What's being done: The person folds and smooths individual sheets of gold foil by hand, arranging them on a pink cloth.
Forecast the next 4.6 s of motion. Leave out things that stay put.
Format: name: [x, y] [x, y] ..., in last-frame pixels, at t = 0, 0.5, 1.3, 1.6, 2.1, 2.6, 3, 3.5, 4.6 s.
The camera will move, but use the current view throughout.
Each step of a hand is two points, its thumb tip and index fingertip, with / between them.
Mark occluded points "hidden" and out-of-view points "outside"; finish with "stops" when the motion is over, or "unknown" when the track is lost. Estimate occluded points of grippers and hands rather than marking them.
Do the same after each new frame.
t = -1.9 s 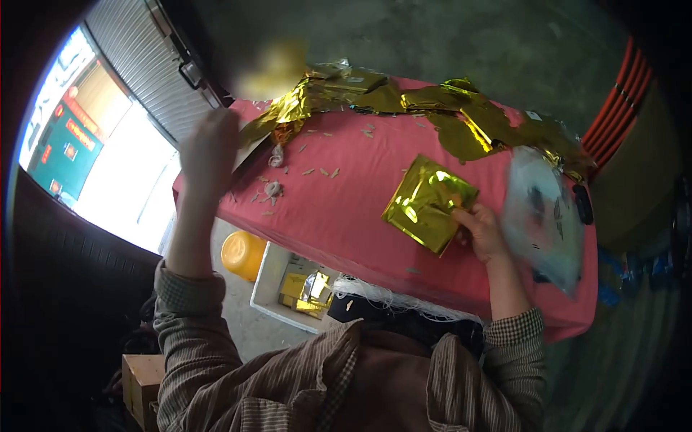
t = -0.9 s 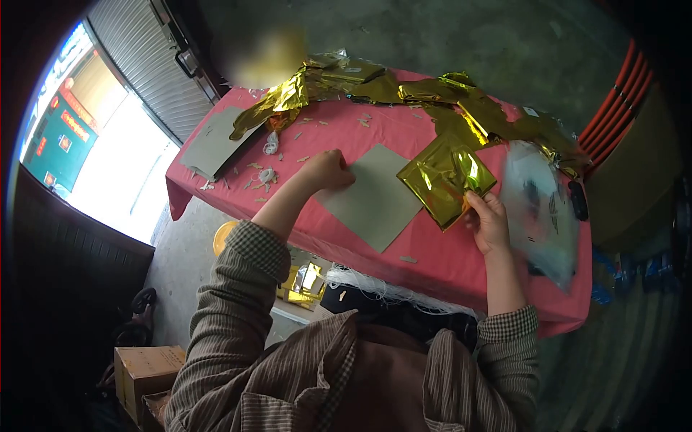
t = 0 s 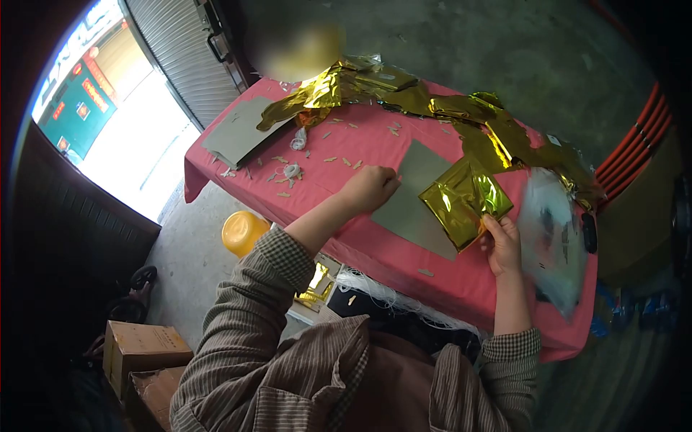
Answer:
folded gold foil sheet: [466, 202] [463, 204] [487, 191] [449, 220] [435, 222] [434, 224] [429, 221] [442, 226] [442, 226]
grey cardboard backing card: [424, 199] [428, 224] stops
left hand: [395, 185]/[390, 183] [305, 171]/[298, 162] [437, 218]/[442, 210] [392, 229]/[399, 208] [432, 241]/[445, 217] [436, 254]/[453, 233] [435, 252]/[449, 227] [391, 202]/[396, 186] [514, 249]/[526, 238]
right hand: [487, 215]/[486, 219] [487, 216]/[485, 219] [510, 209]/[508, 211] [477, 222]/[476, 227] [455, 221]/[454, 221] [468, 213]/[472, 197] [432, 241]/[451, 202] unknown

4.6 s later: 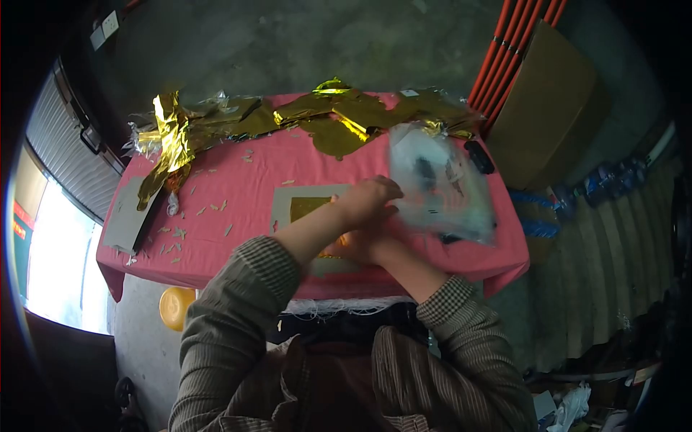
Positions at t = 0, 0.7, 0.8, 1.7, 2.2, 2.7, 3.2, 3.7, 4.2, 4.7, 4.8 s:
clear plastic bag with printed warning: [441, 186] [443, 185] [443, 184] [438, 186] [360, 192] [222, 238] [224, 238] [223, 244] [212, 262] [214, 199] [223, 223]
left hand: [392, 211]/[400, 195] [402, 197]/[405, 194] [399, 200]/[408, 192] [426, 221]/[422, 212] [307, 183]/[308, 177] [201, 268]/[205, 251] [252, 253]/[249, 227] [258, 248]/[247, 220] [196, 250]/[197, 242] [168, 221]/[147, 209] [172, 228]/[149, 211]
right hand: [326, 254]/[333, 222] [325, 245]/[332, 204] [326, 249]/[332, 209] [334, 235]/[331, 204] [325, 245]/[327, 203] unknown

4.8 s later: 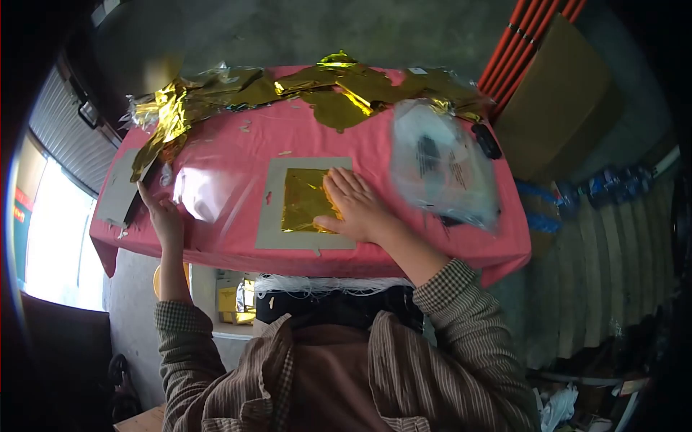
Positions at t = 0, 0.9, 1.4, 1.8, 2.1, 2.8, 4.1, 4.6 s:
clear plastic bag with printed warning: [216, 194] [212, 192] [209, 195] [206, 197] [203, 200] [207, 206] [192, 195] [206, 199]
left hand: [164, 200]/[141, 182] [247, 188]/[240, 170] unknown

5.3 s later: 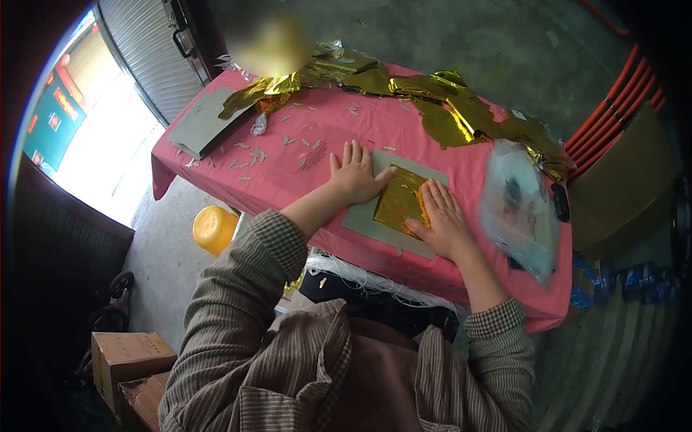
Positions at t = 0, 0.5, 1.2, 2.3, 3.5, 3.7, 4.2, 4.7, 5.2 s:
clear plastic bag with printed warning: [313, 165] [315, 169] [312, 164] [314, 162] [315, 169] [313, 172] [309, 176] stops
left hand: [392, 172]/[363, 146] [355, 188]/[346, 165] [347, 171]/[343, 166] [349, 158]/[343, 159] [345, 198]/[334, 192] [342, 208]/[331, 204] [341, 212]/[330, 209] [342, 220]/[331, 214] [338, 228]/[329, 217]

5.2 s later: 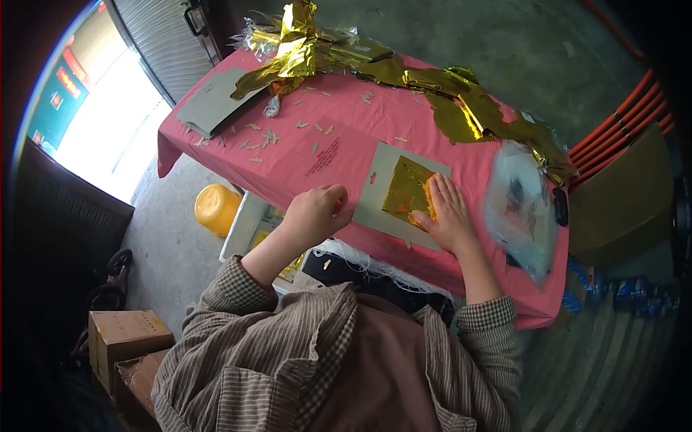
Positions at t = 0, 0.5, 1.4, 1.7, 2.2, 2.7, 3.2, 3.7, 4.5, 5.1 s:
clear plastic bag with printed warning: [321, 164] [322, 161] [325, 160] [330, 157] [329, 157] [329, 160] [333, 160] [336, 159] [342, 162] [357, 169]
left hand: [348, 214]/[340, 203] [346, 213]/[343, 190] [363, 224]/[362, 192] [363, 214]/[364, 184] [363, 186]/[361, 159] [365, 191]/[361, 168] [375, 183]/[370, 179] [379, 182]/[382, 164] [380, 187]/[392, 175] [397, 192]/[399, 181]

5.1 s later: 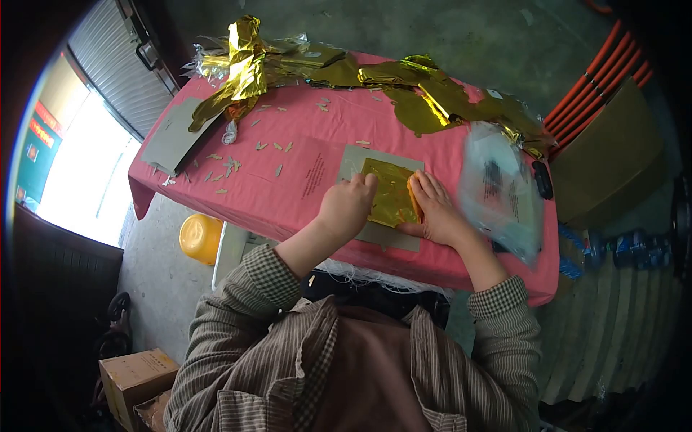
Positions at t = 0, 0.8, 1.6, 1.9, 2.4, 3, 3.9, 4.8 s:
folded gold foil sheet: [389, 194] [390, 196] [368, 187] [357, 181] hidden hidden [348, 179] [328, 182]
grey cardboard backing card: [377, 197] [377, 196] [350, 186] [341, 182] hidden hidden [337, 181] [319, 181]
clear plastic bag with printed warning: [320, 184] [327, 186] [319, 177] [312, 175] [317, 180] [317, 179] [317, 177] [307, 176]
left hand: [366, 199]/[366, 188] [366, 199]/[361, 190] [358, 198]/[353, 190] [346, 191]/[346, 176] [348, 183]/[354, 158] [352, 262]/[364, 231] [356, 200]/[351, 163] [347, 226]/[358, 179]
right hand: [401, 229]/[414, 176] [417, 239]/[421, 173] [386, 229]/[401, 166] [375, 224]/[392, 162] unknown

